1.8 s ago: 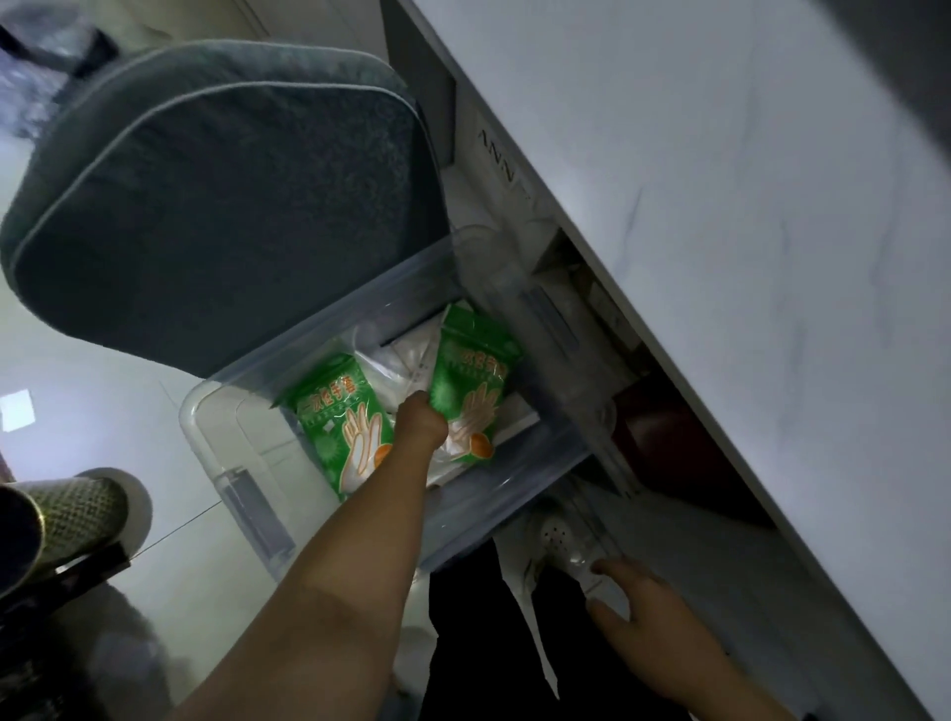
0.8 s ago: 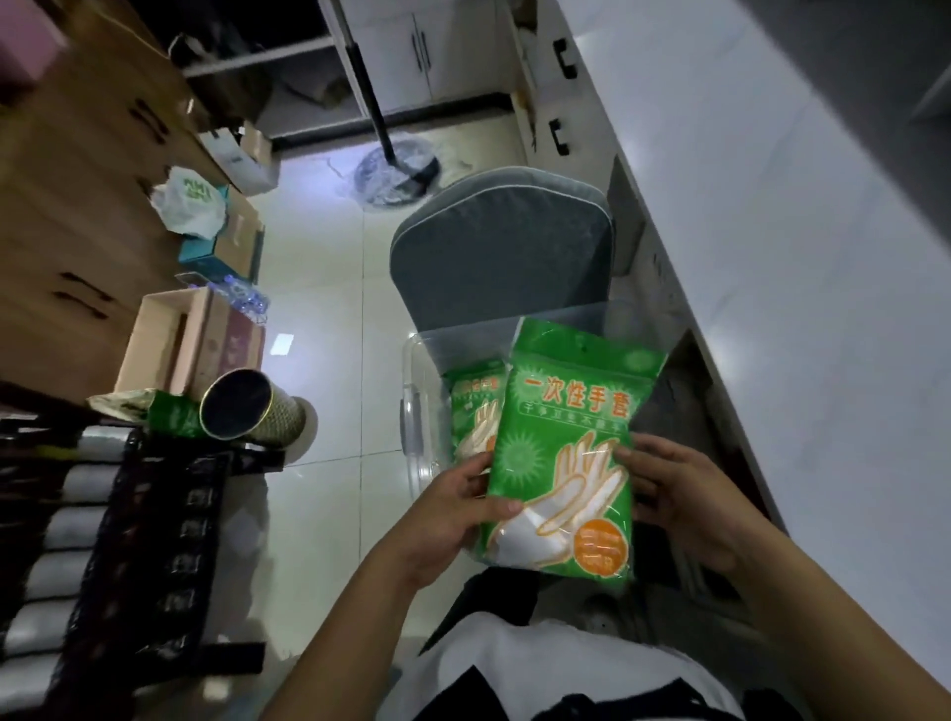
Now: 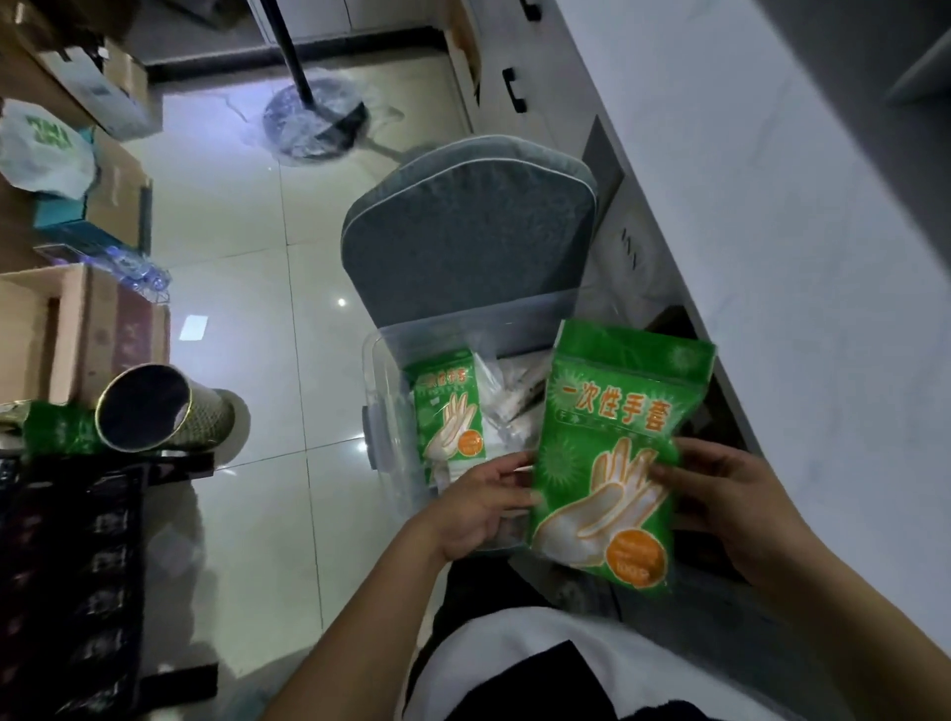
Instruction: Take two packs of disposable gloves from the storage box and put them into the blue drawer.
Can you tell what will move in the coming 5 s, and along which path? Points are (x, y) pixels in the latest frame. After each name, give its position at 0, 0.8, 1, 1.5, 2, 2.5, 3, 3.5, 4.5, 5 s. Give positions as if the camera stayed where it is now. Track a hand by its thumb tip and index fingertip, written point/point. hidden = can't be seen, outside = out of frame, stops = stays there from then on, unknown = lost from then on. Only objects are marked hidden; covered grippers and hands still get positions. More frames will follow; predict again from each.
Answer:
green pack of disposable gloves: (615, 453) (600, 480) (601, 486) (616, 486) (728, 477) outside outside outside (947, 591) outside
green pack of disposable gloves: (449, 413) (446, 403) (447, 406) (490, 408) (499, 390) (873, 506) outside (902, 533) (916, 579) hidden
left hand: (541, 504)/(550, 464) (452, 412)/(430, 411) (453, 407)/(420, 408) (473, 419)/(466, 420) (484, 410)/(481, 382) (845, 516)/(843, 463) outside (884, 493)/(887, 475) (886, 537)/(950, 512) outside
right hand: (651, 474)/(640, 449) (629, 501)/(618, 478) (631, 510)/(621, 490) (644, 513)/(634, 491) (761, 501)/(753, 477) outside unknown

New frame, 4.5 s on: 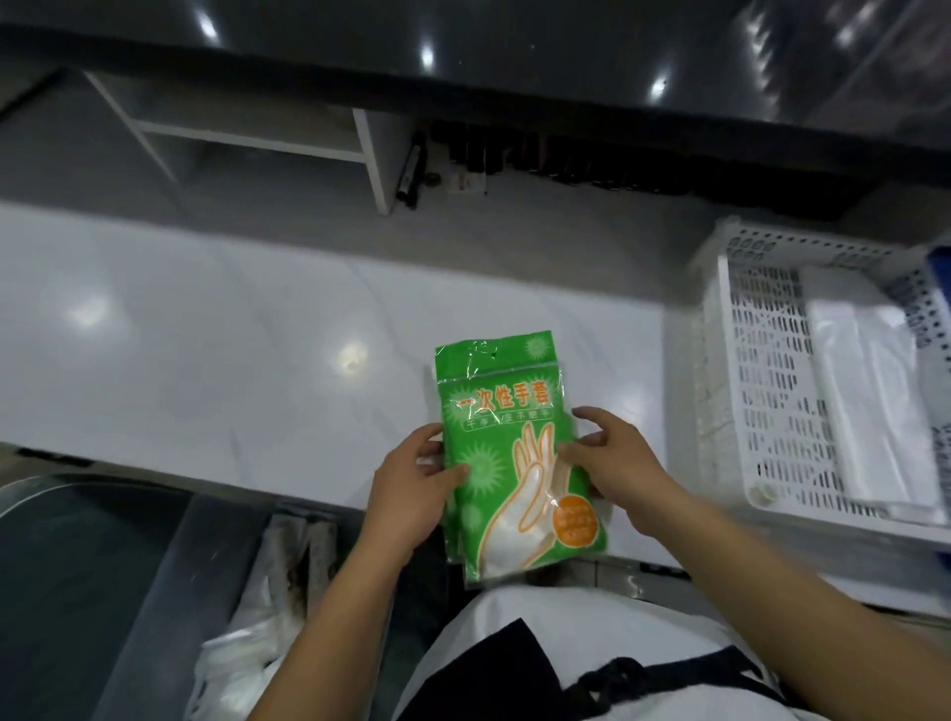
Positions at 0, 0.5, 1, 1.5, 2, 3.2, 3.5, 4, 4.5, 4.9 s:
green pack of disposable gloves: (516, 455) (568, 451) outside outside outside outside outside outside outside outside
green pack of disposable gloves: (505, 464) hidden hidden hidden hidden outside outside outside outside outside
left hand: (467, 469)/(458, 427) (495, 441)/(497, 395) (775, 432)/(774, 340) outside outside outside outside outside outside outside
right hand: (558, 445)/(563, 409) (605, 452)/(586, 442) (940, 472)/(916, 435) outside outside outside outside outside outside outside

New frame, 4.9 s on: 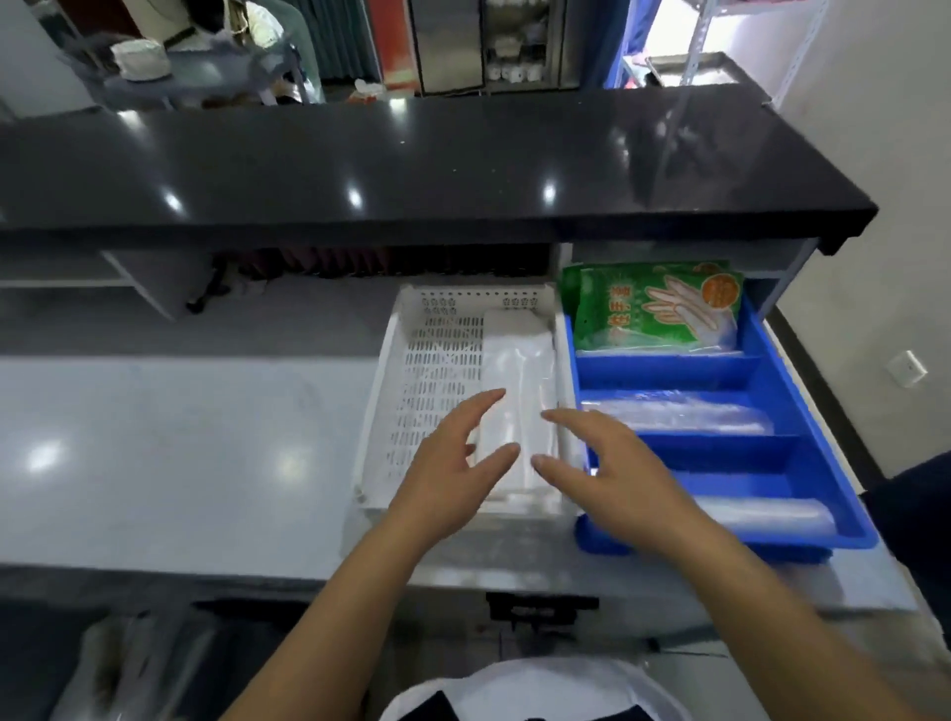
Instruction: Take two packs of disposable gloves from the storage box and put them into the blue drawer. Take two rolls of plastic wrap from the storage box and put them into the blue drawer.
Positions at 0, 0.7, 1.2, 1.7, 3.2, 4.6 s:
white labelled roll of plastic wrap: hidden (89, 686) (89, 686) (89, 686) outside outside
white labelled roll of plastic wrap: hidden (132, 678) (132, 678) (132, 678) (118, 685) outside
left hand: (512, 442)/(502, 385) outside outside outside outside outside
right hand: (530, 455)/(537, 405) outside outside outside (109, 689)/(152, 659) outside

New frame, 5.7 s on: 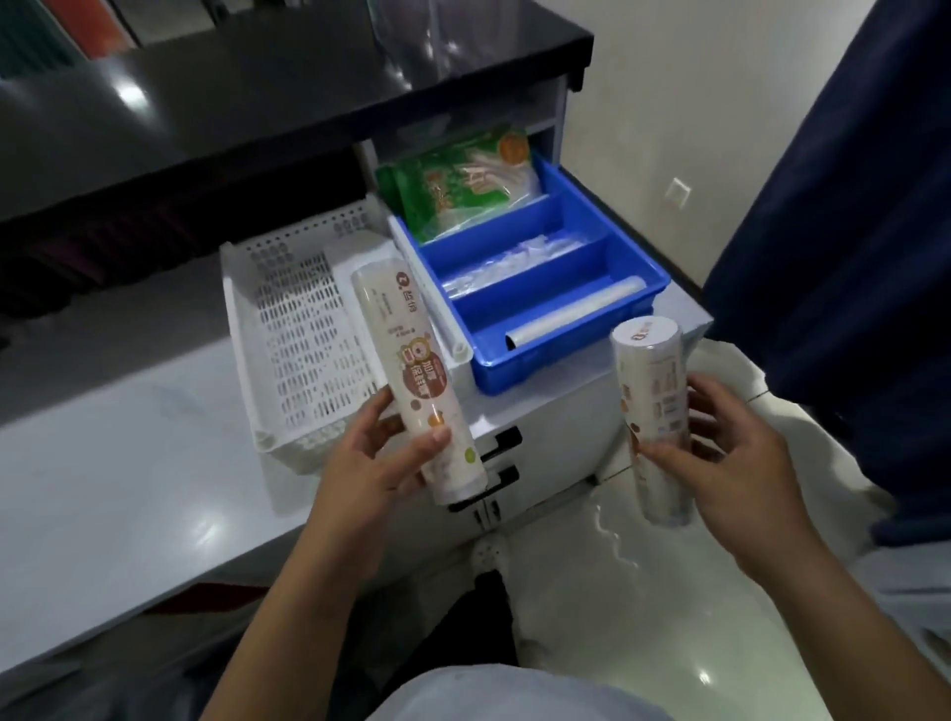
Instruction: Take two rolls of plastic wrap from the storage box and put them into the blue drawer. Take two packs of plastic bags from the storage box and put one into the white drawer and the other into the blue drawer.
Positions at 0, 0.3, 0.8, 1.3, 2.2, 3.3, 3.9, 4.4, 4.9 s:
white labelled roll of plastic wrap: (421, 381) (378, 272) (370, 232) (490, 211) (608, 245) (606, 260) hidden hidden hidden
white labelled roll of plastic wrap: (654, 419) (553, 260) (536, 274) (565, 234) hidden hidden hidden hidden hidden
left hand: (447, 436)/(417, 381) (402, 319)/(390, 286) (389, 281)/(376, 253) (495, 282)/(468, 228) (561, 308)/(544, 280) (568, 420)/(505, 371) outside outside outside
right hand: (640, 445)/(666, 373) (590, 306)/(552, 261) (575, 291)/(538, 280) (642, 205)/(634, 183) (629, 293)/(607, 258) (613, 393)/(573, 338) outside outside outside

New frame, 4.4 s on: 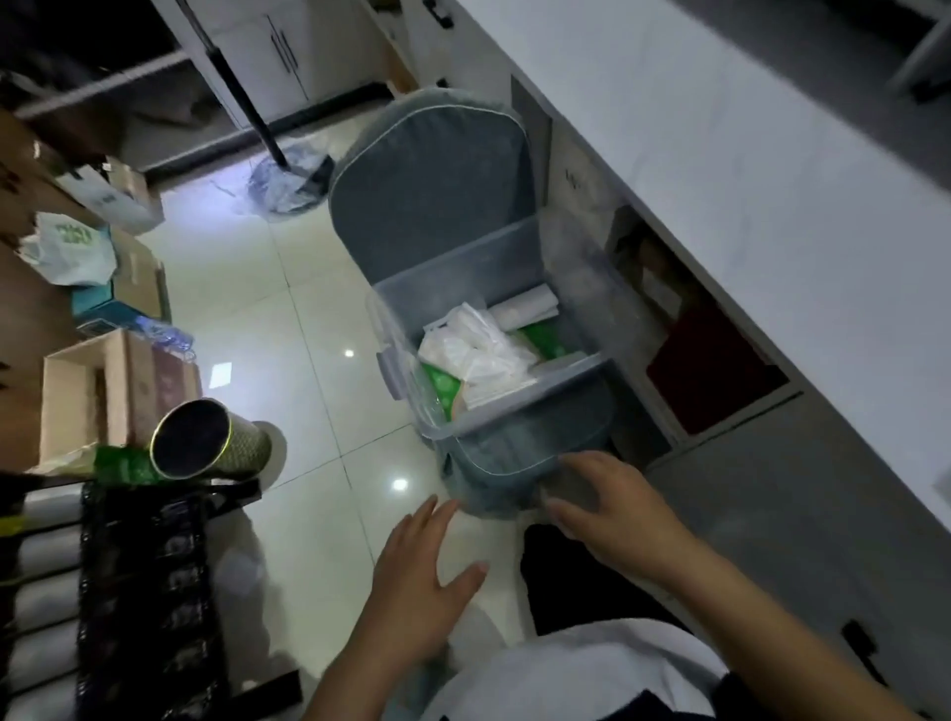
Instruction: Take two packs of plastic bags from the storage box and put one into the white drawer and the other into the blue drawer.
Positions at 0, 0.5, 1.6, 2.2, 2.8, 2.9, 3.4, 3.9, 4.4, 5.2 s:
banded bundle of white plastic bags: (465, 357) (465, 357) (464, 345) (498, 318) (559, 349) (563, 348) (567, 334) (519, 250) (544, 271) (611, 459)
banded bundle of white plastic bags: (486, 332) (486, 332) (486, 332) (486, 332) (493, 335) (495, 339) (485, 331) (504, 272) (544, 292) (612, 463)
left hand: (488, 562)/(459, 496) (480, 367)/(466, 338) (459, 351)/(455, 353) (495, 321)/(496, 307) (495, 332)/(491, 341) (501, 333)/(498, 342) (491, 324)/(481, 324) (497, 269)/(505, 251) (530, 272)/(531, 251) (592, 425)/(625, 401)
right hand: (548, 509)/(559, 463) (532, 375)/(539, 363) (533, 359)/(547, 362) (509, 319)/(512, 315) (566, 354)/(569, 343) (570, 354)/(574, 342) (576, 340)/(577, 328) (535, 242)/(531, 237) (553, 268)/(566, 263) (634, 489)/(650, 459)

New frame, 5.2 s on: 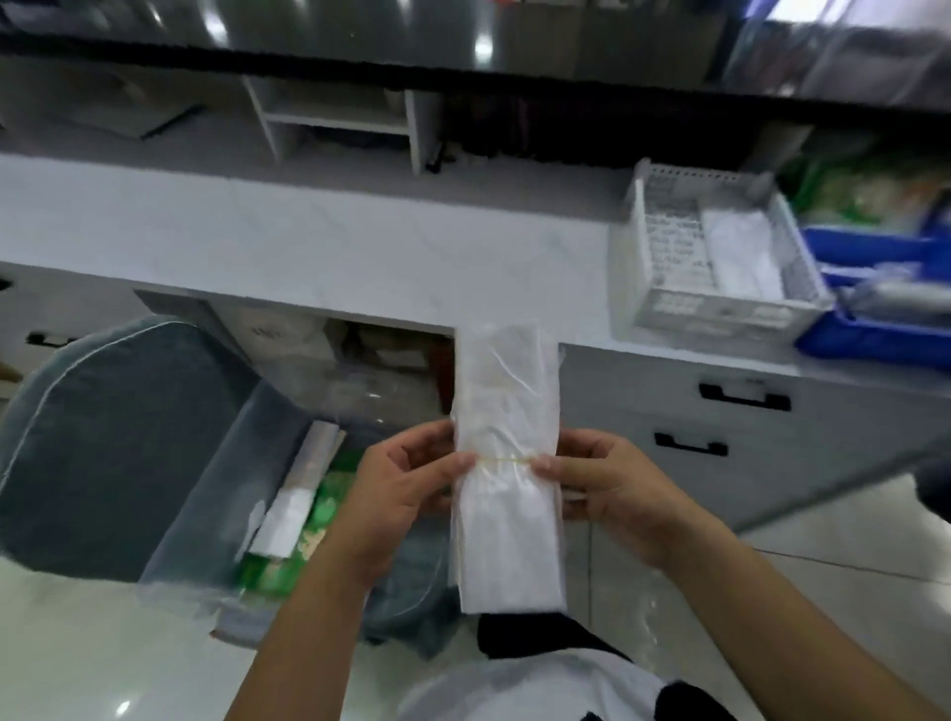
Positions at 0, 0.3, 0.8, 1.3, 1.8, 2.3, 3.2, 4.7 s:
banded bundle of white plastic bags: (508, 467) (653, 510) (838, 446) (933, 354) outside outside (872, 253) (890, 237)
banded bundle of white plastic bags: (507, 471) (672, 531) (912, 443) outside outside outside (912, 232) (928, 224)
left hand: (479, 460)/(478, 429) (612, 483)/(605, 449) (806, 440)/(789, 397) (891, 348)/(875, 321) (926, 236)/(941, 212) (850, 218)/(843, 193) (813, 261)/(801, 231) (853, 237)/(864, 223)
right hand: (535, 468)/(521, 446) (680, 512)/(658, 484) (871, 447)/(849, 425) outside/(940, 335) outside outside (888, 247)/(891, 249) (925, 252)/(910, 237)

